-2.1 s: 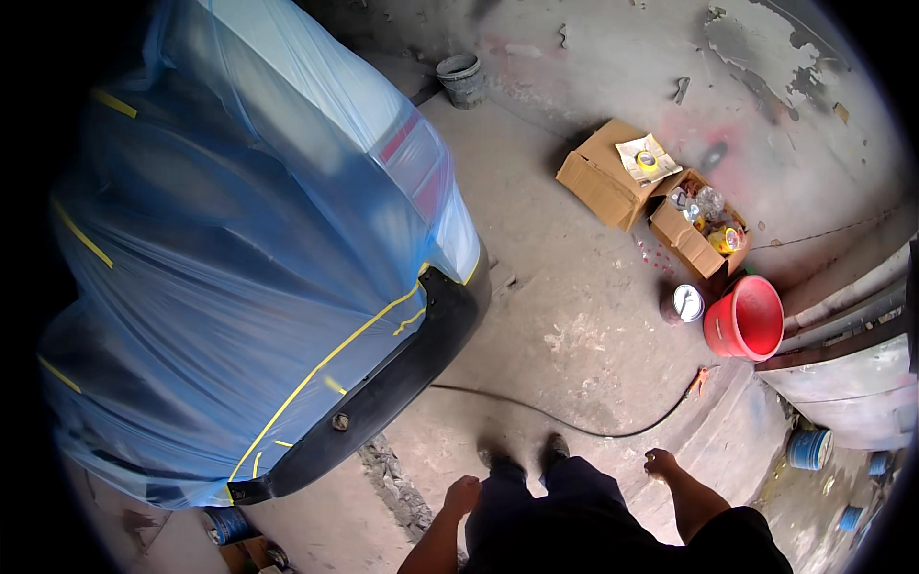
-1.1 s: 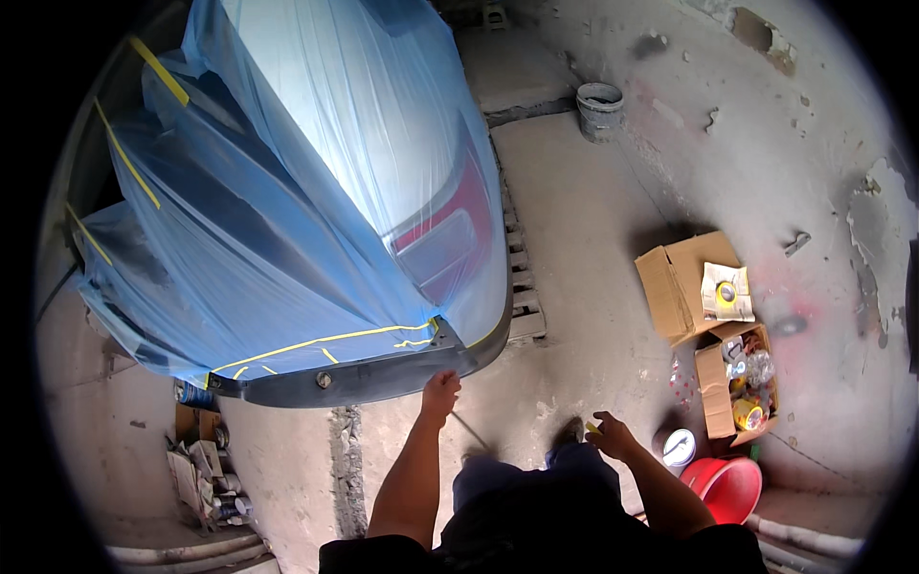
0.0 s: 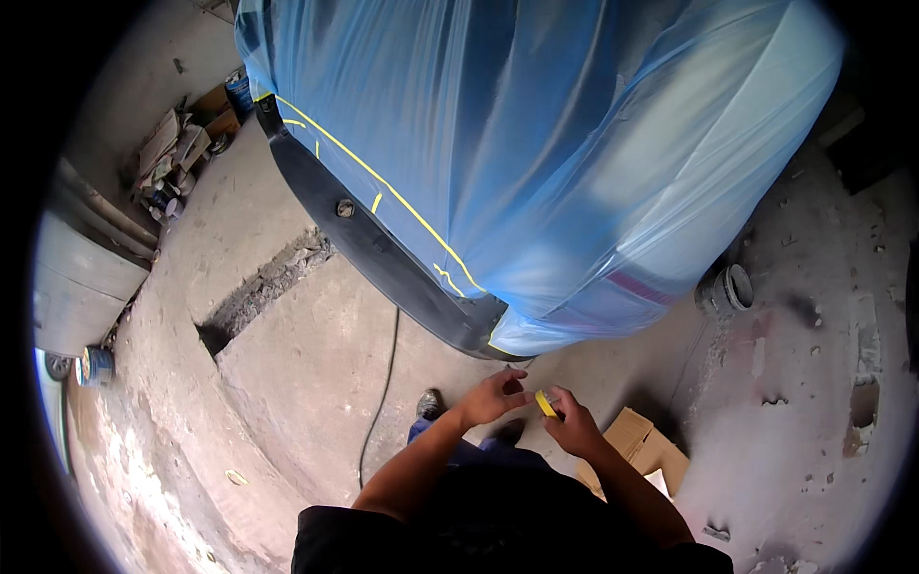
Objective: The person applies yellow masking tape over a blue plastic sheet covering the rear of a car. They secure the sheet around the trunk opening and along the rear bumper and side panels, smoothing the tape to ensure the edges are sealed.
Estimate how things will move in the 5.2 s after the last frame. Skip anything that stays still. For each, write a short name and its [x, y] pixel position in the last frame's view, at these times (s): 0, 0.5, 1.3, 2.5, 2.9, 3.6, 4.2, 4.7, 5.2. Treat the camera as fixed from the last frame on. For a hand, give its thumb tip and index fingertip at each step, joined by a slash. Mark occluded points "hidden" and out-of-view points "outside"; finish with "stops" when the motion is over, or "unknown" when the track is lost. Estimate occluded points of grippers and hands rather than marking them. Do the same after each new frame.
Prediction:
yellow masking tape roll: [547, 406] [520, 389] [551, 374] [632, 344] [591, 481] [645, 405] [684, 350] [697, 305] [694, 258]
left hand: [526, 394]/[523, 378] [498, 357]/[496, 360] [507, 326]/[506, 325] [542, 350]/[533, 351] [557, 382]/[556, 363] [591, 328]/[592, 313] [598, 333]/[592, 310] [620, 284]/[603, 278] [626, 256]/[598, 278]
right hand: [545, 420]/[553, 391] [515, 400]/[521, 372] [543, 393]/[547, 365] [638, 340]/[637, 336] [594, 471]/[596, 469] [647, 400]/[645, 402] [683, 346]/[680, 346] [698, 300]/[693, 300] [689, 256]/[685, 256]

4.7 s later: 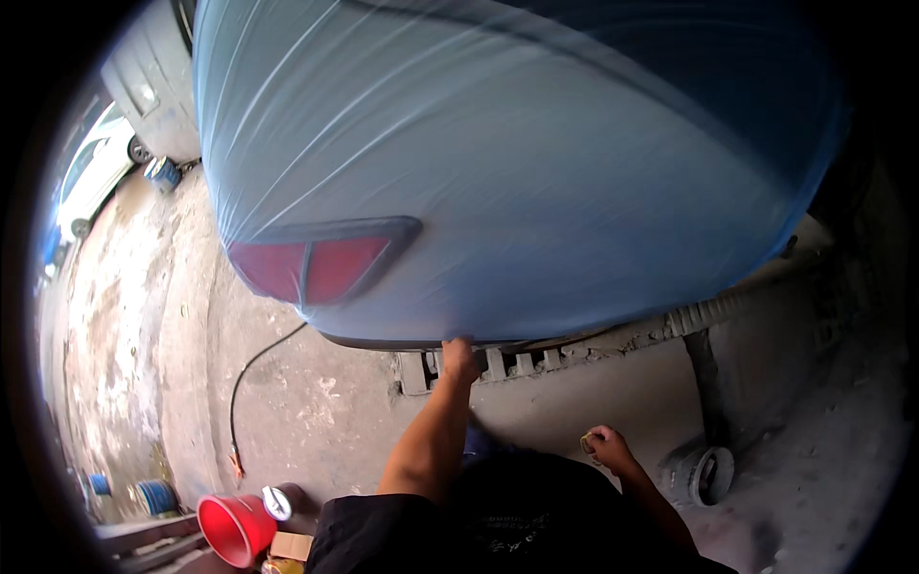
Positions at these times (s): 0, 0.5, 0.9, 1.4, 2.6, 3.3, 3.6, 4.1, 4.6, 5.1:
yellow masking tape roll: [587, 443] [630, 388] [638, 348] [627, 341] [607, 329] [518, 324] [519, 328] [599, 304] [575, 317] [580, 311]
left hand: [479, 343]/[471, 329] [494, 312]/[465, 324] [504, 307]/[471, 319] [530, 296]/[497, 312] [537, 306]/[497, 314] [504, 336]/[504, 322] [509, 328]/[508, 325] [498, 329]/[500, 328] [491, 330]/[493, 328] [491, 325]/[493, 324]
right hand: [591, 437]/[589, 434] [622, 381]/[620, 379] [629, 348]/[628, 347] [624, 341]/[622, 338] [609, 331]/[603, 325] [525, 330]/[495, 305] [521, 333]/[495, 309] [609, 307]/[584, 290] [584, 321]/[556, 307] [588, 314]/[561, 303]

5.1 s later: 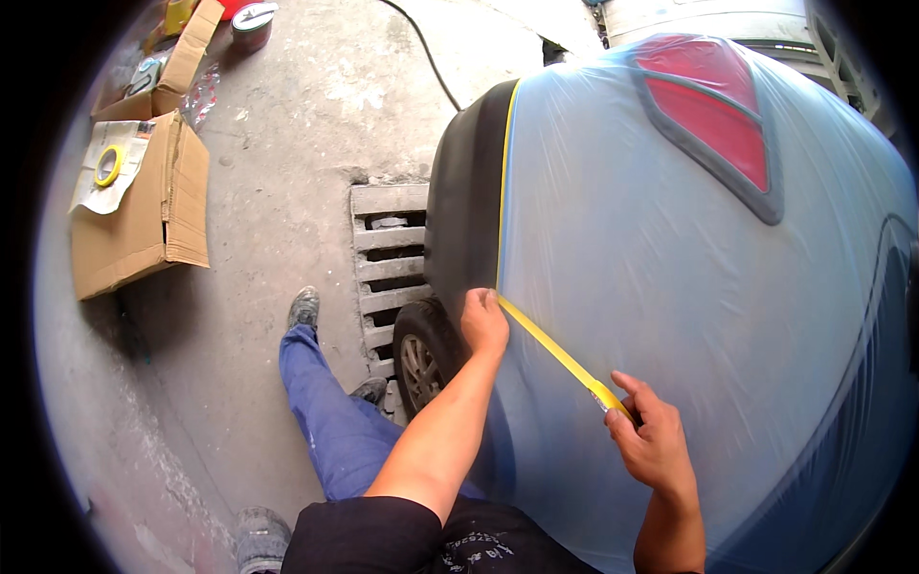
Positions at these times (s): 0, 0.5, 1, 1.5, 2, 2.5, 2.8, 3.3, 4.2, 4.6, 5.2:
yellow masking tape roll: [613, 405] [624, 407] [618, 416] [624, 427] [583, 459] [567, 501] [543, 457] [527, 444] [546, 443] stops
left hand: [492, 292]/[489, 295] [498, 293]/[493, 296] [517, 311]/[502, 296] [541, 321]/[495, 291] [547, 329]/[508, 294] [582, 473]/[601, 438] [534, 464]/[539, 439] [490, 398]/[485, 397] [486, 348]/[480, 345] [488, 357]/[485, 348] [494, 374]/[483, 350]
right hand: [614, 415]/[619, 378] [632, 416]/[636, 382] [624, 408]/[624, 391] [609, 407]/[604, 412] [591, 464]/[595, 462] [576, 491]/[578, 483] [537, 473]/[560, 431] [527, 441]/[532, 425] [544, 438]/[547, 435] stops

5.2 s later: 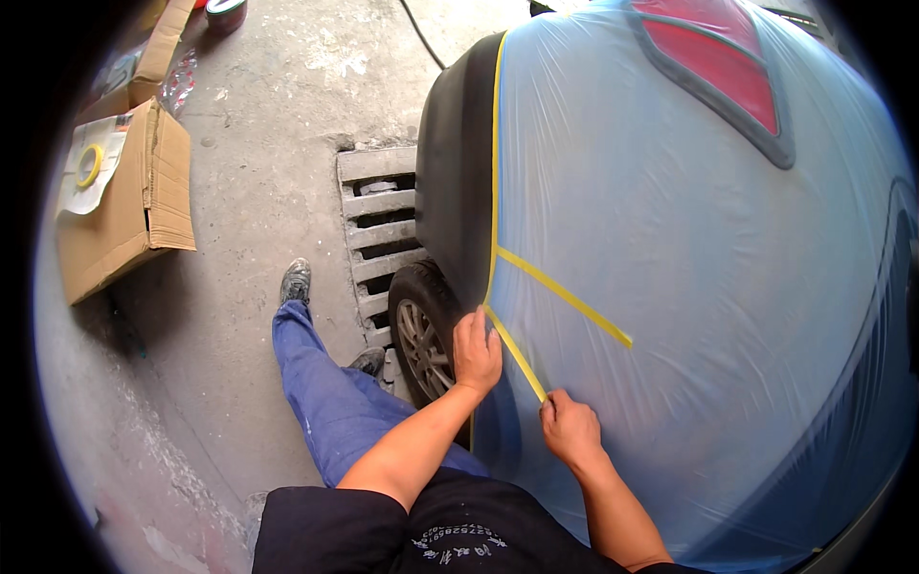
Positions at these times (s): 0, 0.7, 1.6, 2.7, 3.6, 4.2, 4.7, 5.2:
yellow masking tape roll: [551, 408] [552, 408] [523, 423] [520, 402] [546, 219] [596, 131] [583, 113] hidden
left hand: [493, 335]/[481, 309] [495, 326]/[488, 309] [514, 346]/[481, 306] [506, 404]/[508, 371] [496, 195]/[493, 206] [495, 106]/[493, 111] [494, 112]/[485, 114] [528, 117]/[496, 114]
right hand: [547, 403]/[552, 401] [548, 404]/[553, 402] [529, 427]/[527, 420] [509, 416]/[519, 387] [543, 207]/[544, 215] [584, 98]/[582, 111] [576, 97]/[581, 110] [562, 92]/[567, 102]

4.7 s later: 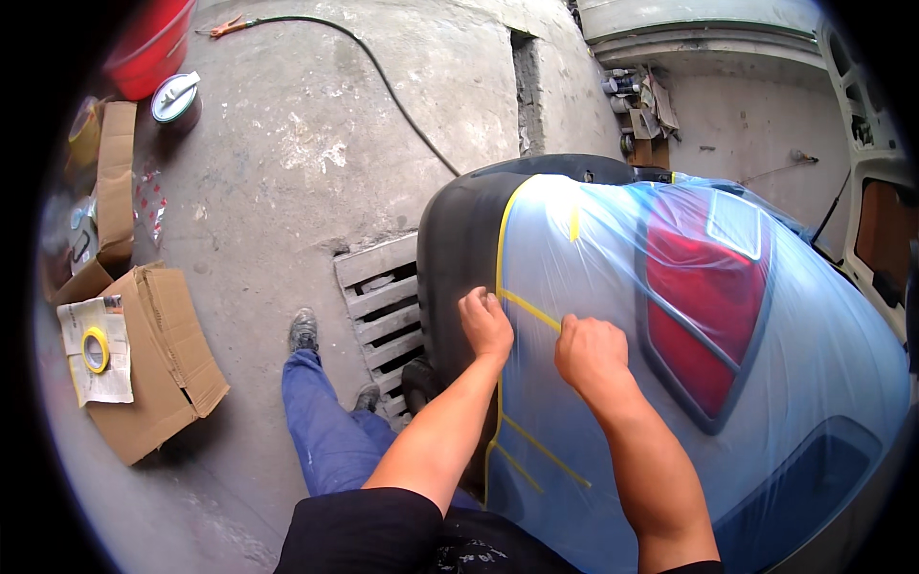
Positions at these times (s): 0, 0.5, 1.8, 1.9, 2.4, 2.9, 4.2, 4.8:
yellow masking tape roll: [574, 352] hidden [382, 539] [375, 534] [369, 441] hidden [437, 132] [570, 111]
left hand: [494, 294]/[484, 288] [525, 303]/[495, 287] [303, 389]/[301, 356] [233, 352]/[225, 329] [187, 215]/[185, 212] [164, 155]/[162, 162] outside outside
right hand: [571, 335]/[573, 341] [559, 335]/[562, 340] [383, 537]/[383, 531] [371, 540]/[374, 533] [357, 445]/[378, 434] [370, 300]/[393, 297] [444, 115]/[436, 132] [578, 108]/[569, 119]

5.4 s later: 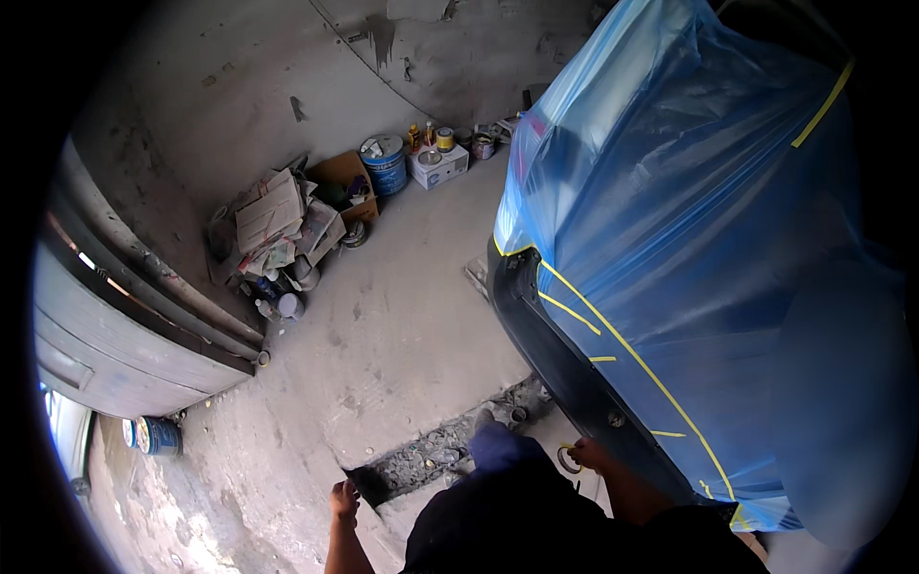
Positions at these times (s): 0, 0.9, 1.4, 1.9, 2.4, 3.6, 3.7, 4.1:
yellow masking tape roll: [569, 458] [473, 280] [470, 278] [487, 233] [485, 216] [448, 236] [438, 245] [411, 265]
left hand: [349, 481]/[352, 482] [456, 275]/[474, 265] [494, 276]/[496, 272] [531, 252]/[533, 252] [525, 252]/[526, 251] [505, 224]/[523, 251] [503, 225]/[522, 251] [530, 233]/[546, 230]
right hand: [566, 451]/[572, 456] [460, 287]/[472, 293] [469, 273]/[472, 276] [499, 242]/[501, 240] [497, 223]/[498, 219] [467, 243]/[463, 244] [457, 254]/[454, 253] [429, 275]/[426, 275]

